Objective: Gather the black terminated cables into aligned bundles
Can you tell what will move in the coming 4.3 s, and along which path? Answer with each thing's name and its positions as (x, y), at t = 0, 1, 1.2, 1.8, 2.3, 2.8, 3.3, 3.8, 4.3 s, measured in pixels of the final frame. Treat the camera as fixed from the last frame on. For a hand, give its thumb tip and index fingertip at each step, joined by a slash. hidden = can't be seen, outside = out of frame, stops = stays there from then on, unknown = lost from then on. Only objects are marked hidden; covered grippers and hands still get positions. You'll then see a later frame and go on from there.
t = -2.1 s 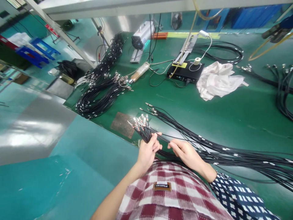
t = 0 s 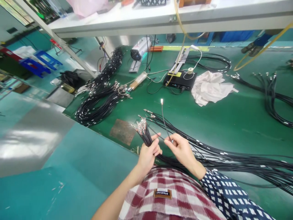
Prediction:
large bundle of black terminated cables: (172, 162) (176, 159) (176, 165) (178, 165) (177, 165) (175, 164) (167, 161) (179, 164) (181, 164)
loose black terminated cables: (188, 139) (188, 139) (171, 127) (184, 136) (184, 136) (184, 136) (184, 136) (176, 130) (180, 132)
left hand: (158, 139)/(159, 134) (149, 139)/(152, 145) (151, 143)/(151, 153) (153, 143)/(151, 153) (154, 141)/(158, 142) (155, 139)/(160, 137) (157, 139)/(161, 137) (153, 140)/(155, 147) (154, 139)/(155, 146)
right hand: (166, 142)/(167, 144) (167, 138)/(167, 143) (173, 129)/(175, 126) (184, 124)/(181, 125) (193, 134)/(190, 134) (183, 147)/(180, 148) (174, 158)/(170, 160) (176, 132)/(178, 130) (183, 133)/(182, 130)

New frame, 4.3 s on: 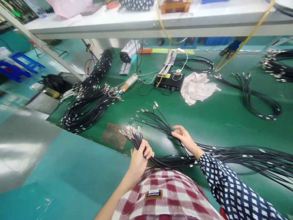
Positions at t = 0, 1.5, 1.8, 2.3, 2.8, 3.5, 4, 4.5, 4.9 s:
large bundle of black terminated cables: (172, 162) (158, 160) (170, 163) (171, 161) (163, 162) (158, 162) (158, 162) (170, 162) (169, 162)
loose black terminated cables: (170, 131) (179, 138) (163, 125) (173, 132) (178, 138) (178, 138) (178, 138) (165, 129) (164, 129)
left hand: (145, 140)/(147, 147) (147, 141)/(150, 145) (147, 141)/(149, 149) (146, 141)/(148, 147) (148, 141)/(152, 138) (148, 143)/(152, 139) (150, 143)/(154, 141) (146, 143)/(149, 148) (146, 143)/(149, 147)
right hand: (173, 132)/(173, 129) (165, 159)/(162, 158) (163, 125)/(167, 120) (173, 120)/(170, 121) (169, 154)/(164, 149) (165, 158)/(162, 166) (164, 169)/(167, 175) (167, 129)/(168, 127) (165, 128)/(166, 129)

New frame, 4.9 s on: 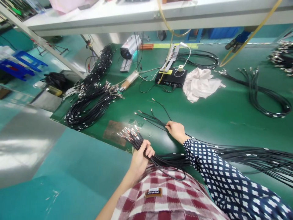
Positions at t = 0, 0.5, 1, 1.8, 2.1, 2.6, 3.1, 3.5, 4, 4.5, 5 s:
large bundle of black terminated cables: (170, 160) (168, 161) (171, 159) (167, 160) (167, 160) (169, 160) (168, 160) (162, 159) (168, 158) stops
loose black terminated cables: (166, 126) (169, 130) (171, 129) (177, 135) (177, 135) (164, 126) (166, 140) (177, 136) (177, 136) (166, 127) (174, 143)
left hand: (147, 141)/(150, 145) (145, 141)/(149, 140) (147, 139)/(151, 139) (147, 139)/(150, 136) (147, 139)/(149, 141) (147, 141)/(149, 141) (148, 140)/(148, 136) (152, 138)/(153, 140) (146, 137)/(150, 137) (148, 138)/(147, 141) (147, 137)/(148, 133)
right hand: (167, 126)/(167, 127) (170, 132)/(169, 132) (171, 128)/(172, 129) (181, 164)/(182, 168) (179, 172)/(182, 175) (164, 130)/(164, 129) (167, 142)/(165, 141) (167, 154)/(164, 153) (187, 172)/(183, 172) (166, 130)/(167, 127) (177, 147)/(173, 145)

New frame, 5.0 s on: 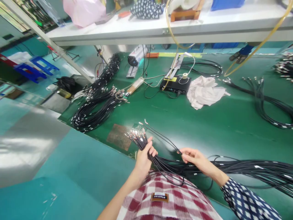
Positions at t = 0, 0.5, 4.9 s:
right hand: (181, 155)/(177, 152) (184, 167)/(184, 169) unknown

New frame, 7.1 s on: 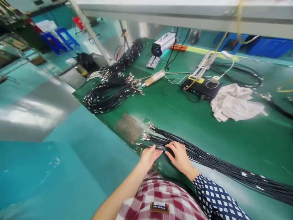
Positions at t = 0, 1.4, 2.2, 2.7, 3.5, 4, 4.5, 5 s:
small bundle of black terminated cables: (159, 149) (155, 160) (155, 159) (157, 157) (159, 158) (161, 158) stops
left hand: (156, 146)/(157, 148) (150, 148)/(153, 148) stops
right hand: (167, 152)/(166, 147) (160, 144)/(160, 143) (159, 147)/(158, 144) (160, 144)/(160, 144) (160, 143)/(160, 140) (161, 140)/(161, 140) (160, 138)/(159, 137) (160, 137)/(159, 135)

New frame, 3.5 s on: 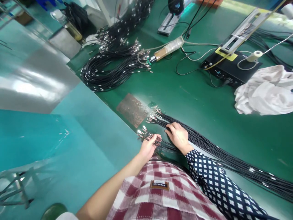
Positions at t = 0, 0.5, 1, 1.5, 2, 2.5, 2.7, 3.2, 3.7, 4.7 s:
right hand: (167, 130)/(167, 126) (168, 127)/(168, 126) (167, 124)/(166, 123) (167, 123)/(166, 122) (167, 126)/(166, 126) (169, 126)/(170, 125) (170, 126)/(170, 125) (172, 125)/(171, 124) (167, 135)/(168, 134) (167, 137)/(168, 137)

